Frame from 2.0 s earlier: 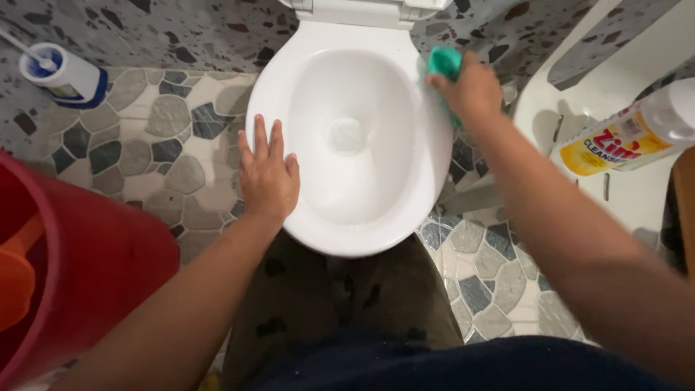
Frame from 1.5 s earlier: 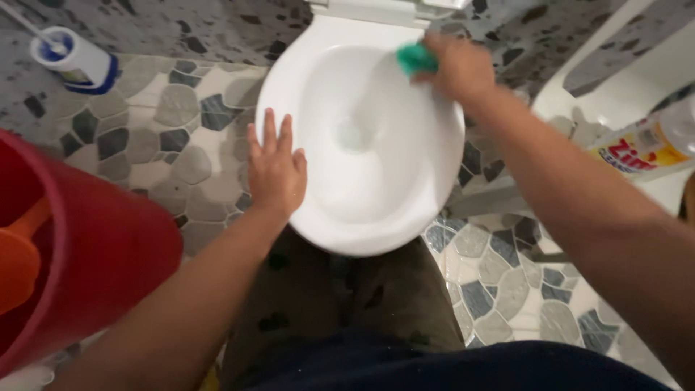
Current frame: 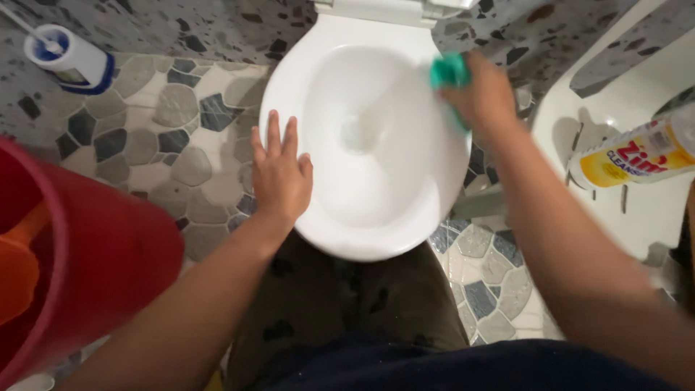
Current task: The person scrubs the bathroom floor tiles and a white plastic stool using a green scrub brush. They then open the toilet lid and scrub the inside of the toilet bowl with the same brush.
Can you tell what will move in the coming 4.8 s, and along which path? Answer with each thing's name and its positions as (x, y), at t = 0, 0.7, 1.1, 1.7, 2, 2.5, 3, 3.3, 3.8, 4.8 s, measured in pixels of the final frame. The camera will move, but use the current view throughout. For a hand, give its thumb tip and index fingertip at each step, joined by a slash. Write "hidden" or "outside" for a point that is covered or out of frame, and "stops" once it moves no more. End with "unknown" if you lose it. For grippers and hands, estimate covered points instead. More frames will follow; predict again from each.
green scrub brush: (451, 78) (467, 109) (454, 106) (436, 183) (474, 83) (454, 158) (395, 198) (320, 201) (332, 211) (292, 128)
left hand: (304, 159)/(291, 119) (304, 158)/(292, 119) (304, 161)/(292, 121) (305, 160)/(293, 119) (305, 159)/(293, 116) (305, 162)/(292, 121) (310, 157)/(293, 126) (320, 197)/(291, 174) (347, 234)/(316, 169) (305, 151)/(282, 105)
right hand: (441, 95)/(460, 63) (453, 125)/(481, 98) (446, 124)/(468, 94) (434, 206)/(452, 177) (458, 96)/(488, 69) (443, 177)/(459, 153) (390, 209)/(402, 185) (332, 185)/(315, 184) (338, 199)/(338, 208) (422, 130)/(472, 81)

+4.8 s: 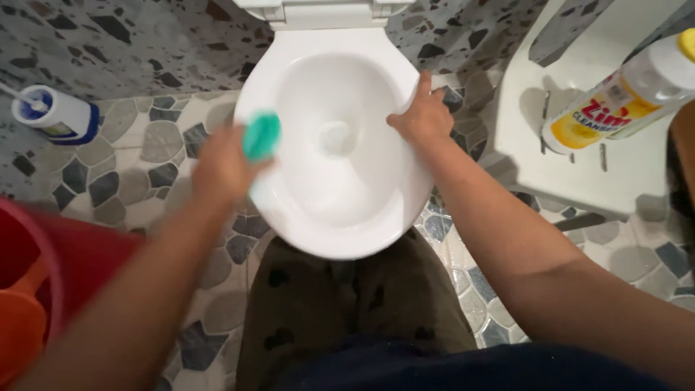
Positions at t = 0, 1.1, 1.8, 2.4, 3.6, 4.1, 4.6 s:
green scrub brush: (260, 141) (286, 70) (343, 210) (331, 241) (374, 234) (409, 178) (241, 138)
left hand: (276, 161)/(247, 122) (293, 96)/(274, 56) (341, 234)/(340, 195) (330, 270)/(336, 229) (370, 261)/(379, 216) (413, 202)/(401, 170) (254, 163)/(238, 157)
right hand: (391, 123)/(429, 69) (389, 117)/(428, 69) (391, 115)/(428, 69) (390, 111)/(427, 69) (397, 106)/(429, 66) (402, 107)/(430, 70) (403, 108)/(429, 71)

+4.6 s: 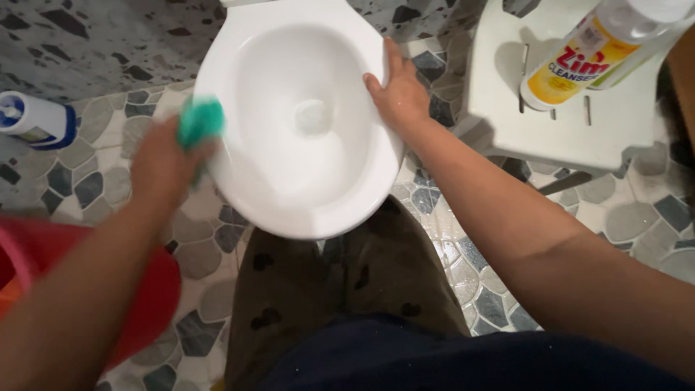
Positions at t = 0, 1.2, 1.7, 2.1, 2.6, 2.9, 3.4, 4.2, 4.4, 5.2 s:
green scrub brush: (200, 125) (308, 169) (314, 173) (282, 182) (313, 229) (419, 153) (383, 136) (429, 83) (414, 177) (403, 124)
left hand: (215, 150)/(201, 145) (315, 186)/(303, 165) (320, 190)/(310, 168) (298, 198)/(290, 176) (314, 255)/(328, 205) (420, 180)/(422, 136) (397, 203)/(384, 146) (307, 200)/(305, 177) (305, 196)/(308, 178) (306, 194)/(311, 177)
right hand: (371, 80)/(395, 38) (370, 80)/(397, 37) (370, 82)/(397, 39) (370, 82)/(397, 38) (372, 80)/(396, 40) (396, 61)/(409, 31) (366, 126)/(391, 90) (406, 67)/(442, 36) (398, 172)/(427, 146) (404, 140)/(416, 115)

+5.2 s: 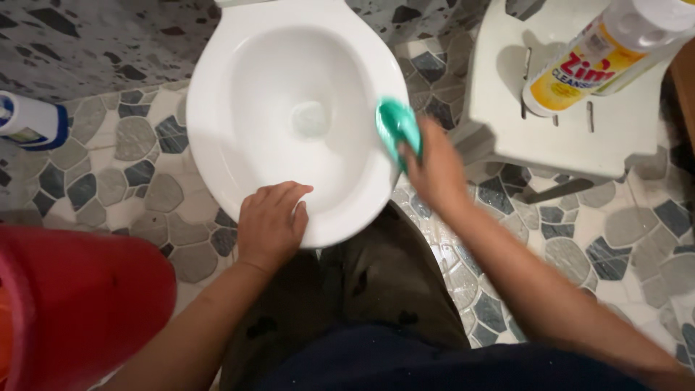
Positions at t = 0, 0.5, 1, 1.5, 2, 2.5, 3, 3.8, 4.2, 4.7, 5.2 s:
green scrub brush: (401, 133) (354, 25) outside (201, 0) outside outside outside (191, 7) (388, 78) (183, 100) (203, 96)
left hand: (302, 206)/(307, 189) (262, 176)/(221, 130) (236, 115)/(179, 58) (240, 117)/(183, 88) (245, 122)/(184, 94) (239, 109)/(185, 82) (239, 109)/(191, 85) (241, 121)/(187, 93) (240, 107)/(195, 89) (173, 176)/(189, 186) (156, 190)/(169, 196)
right hand: (402, 148)/(414, 123) (356, 53)/(367, 9) (236, 25)/outside (218, 28)/outside outside (279, 22)/outside (251, 25)/outside (210, 33)/outside (382, 91)/(403, 57) (205, 110)/(203, 68) (221, 106)/(216, 83)

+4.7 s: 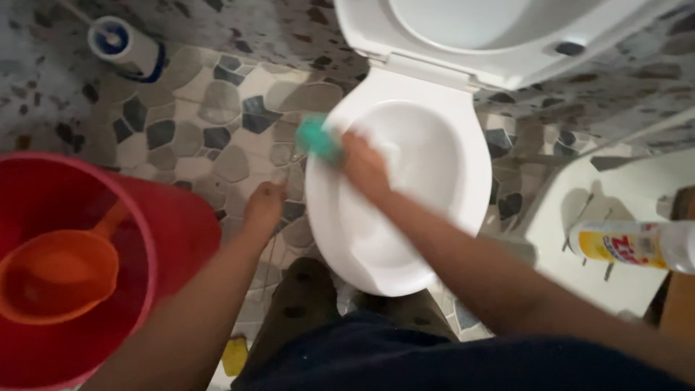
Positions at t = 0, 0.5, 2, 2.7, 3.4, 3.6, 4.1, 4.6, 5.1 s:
green scrub brush: (321, 141) (330, 132) (324, 137) (456, 113) (426, 103) (339, 96) (476, 230) (461, 167) (493, 112)
left hand: (276, 183)/(280, 189) (260, 191)/(262, 192) (327, 217)/(300, 181) (341, 201)/(318, 125) (344, 195)/(315, 117) (345, 194)/(312, 120) stops
right hand: (334, 156)/(347, 122) (342, 148)/(345, 125) (328, 161)/(336, 125) (455, 136)/(467, 101) (424, 125)/(432, 89) (349, 118)/(351, 81) (470, 241)/(490, 209) (462, 187)/(472, 160) (483, 134)/(508, 104)

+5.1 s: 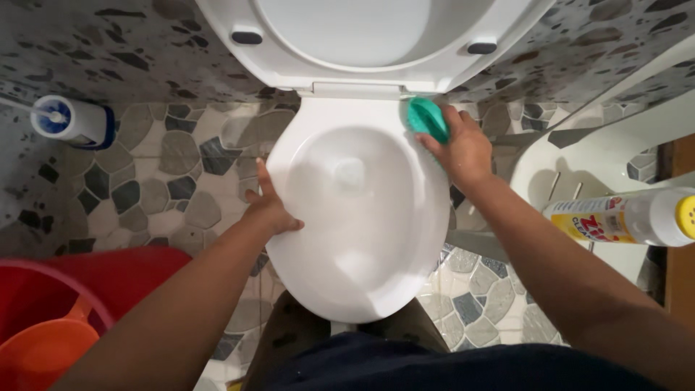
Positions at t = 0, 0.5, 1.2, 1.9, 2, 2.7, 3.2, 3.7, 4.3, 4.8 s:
green scrub brush: (428, 119) (426, 167) (268, 179) (505, 247) (533, 245) (406, 262) (384, 323) (399, 311) (384, 328) (382, 315)
left hand: (303, 225)/(254, 159) (301, 228)/(253, 158) (223, 198)/(238, 197) (304, 253)/(261, 216) (304, 250)/(261, 214) (310, 265)/(274, 228) (336, 303)/(312, 266) (335, 307)/(313, 269) (337, 308)/(313, 269) (314, 303)/(314, 278)
right hand: (423, 143)/(441, 108) (421, 185)/(438, 149) (271, 199)/(270, 162) (489, 263)/(510, 243) (512, 251)/(548, 232) (400, 285)/(419, 264) (377, 338)/(398, 309) (392, 325)/(419, 294) (383, 341)/(400, 308) (375, 333)/(391, 301)

